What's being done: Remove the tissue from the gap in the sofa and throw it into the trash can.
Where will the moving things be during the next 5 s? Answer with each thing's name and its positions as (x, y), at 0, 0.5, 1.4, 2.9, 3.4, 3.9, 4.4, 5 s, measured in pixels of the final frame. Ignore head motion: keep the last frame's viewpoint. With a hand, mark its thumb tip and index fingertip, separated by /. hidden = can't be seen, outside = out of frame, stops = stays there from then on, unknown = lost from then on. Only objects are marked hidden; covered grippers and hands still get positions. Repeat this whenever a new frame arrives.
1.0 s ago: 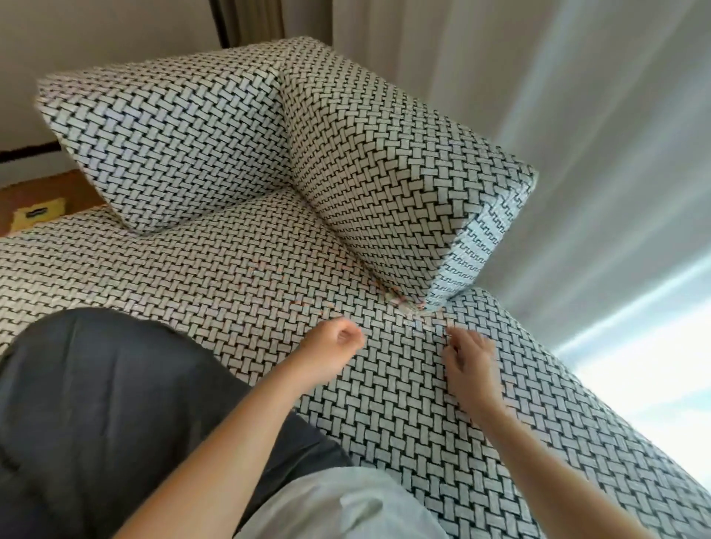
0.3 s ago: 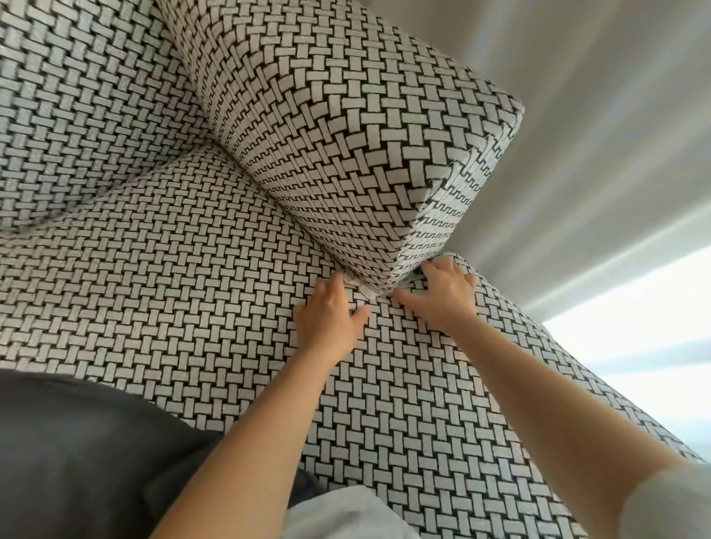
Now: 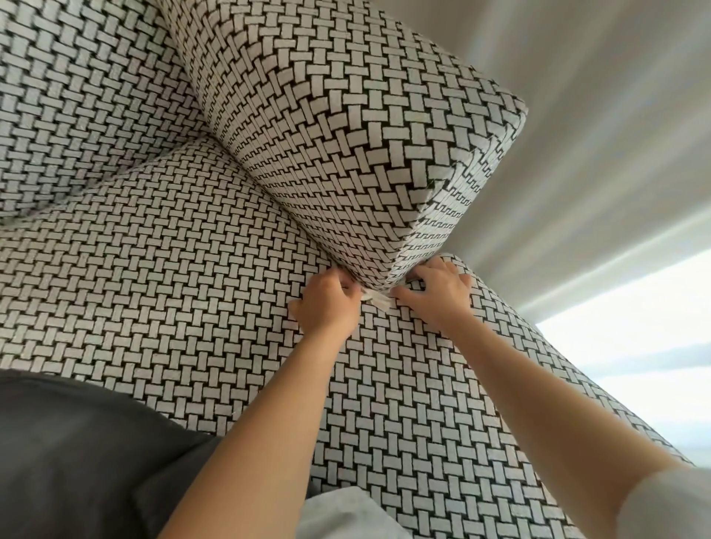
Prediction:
white folded tissue piece: (375, 298) (375, 313) (347, 325) (138, 320) outside outside hidden hidden
white twisted tissue piece: hidden hidden (394, 299) (197, 305) outside outside hidden hidden
left hand: (354, 278)/(347, 282) (376, 304)/(363, 291) (327, 300)/(337, 298) (96, 284)/(117, 301) outside outside outside outside
right hand: (394, 281)/(405, 277) (389, 308)/(387, 308) (369, 290)/(394, 293) (210, 299)/(195, 323) outside outside outside outside

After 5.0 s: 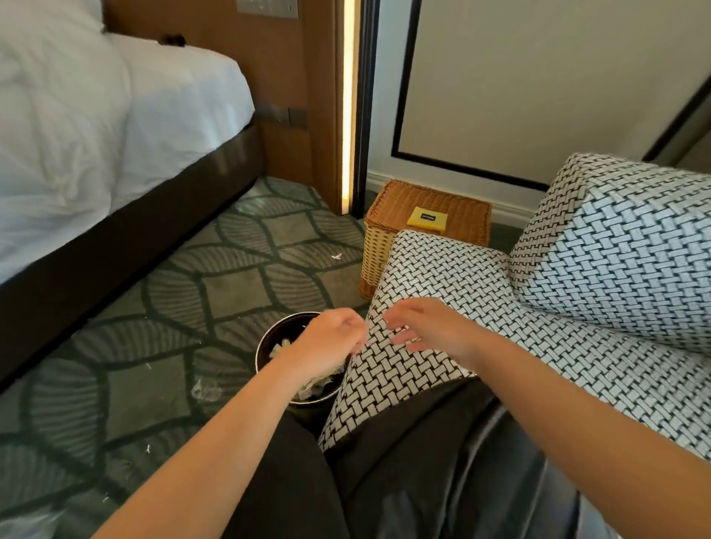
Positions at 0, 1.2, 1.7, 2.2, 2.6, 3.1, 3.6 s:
small tissue scrap: hidden hidden hidden hidden hidden outside (621, 383)
left hand: (366, 322)/(373, 333) outside outside outside outside outside (622, 365)/(612, 380)
right hand: (389, 312)/(379, 316) outside outside outside outside outside (628, 394)/(621, 411)

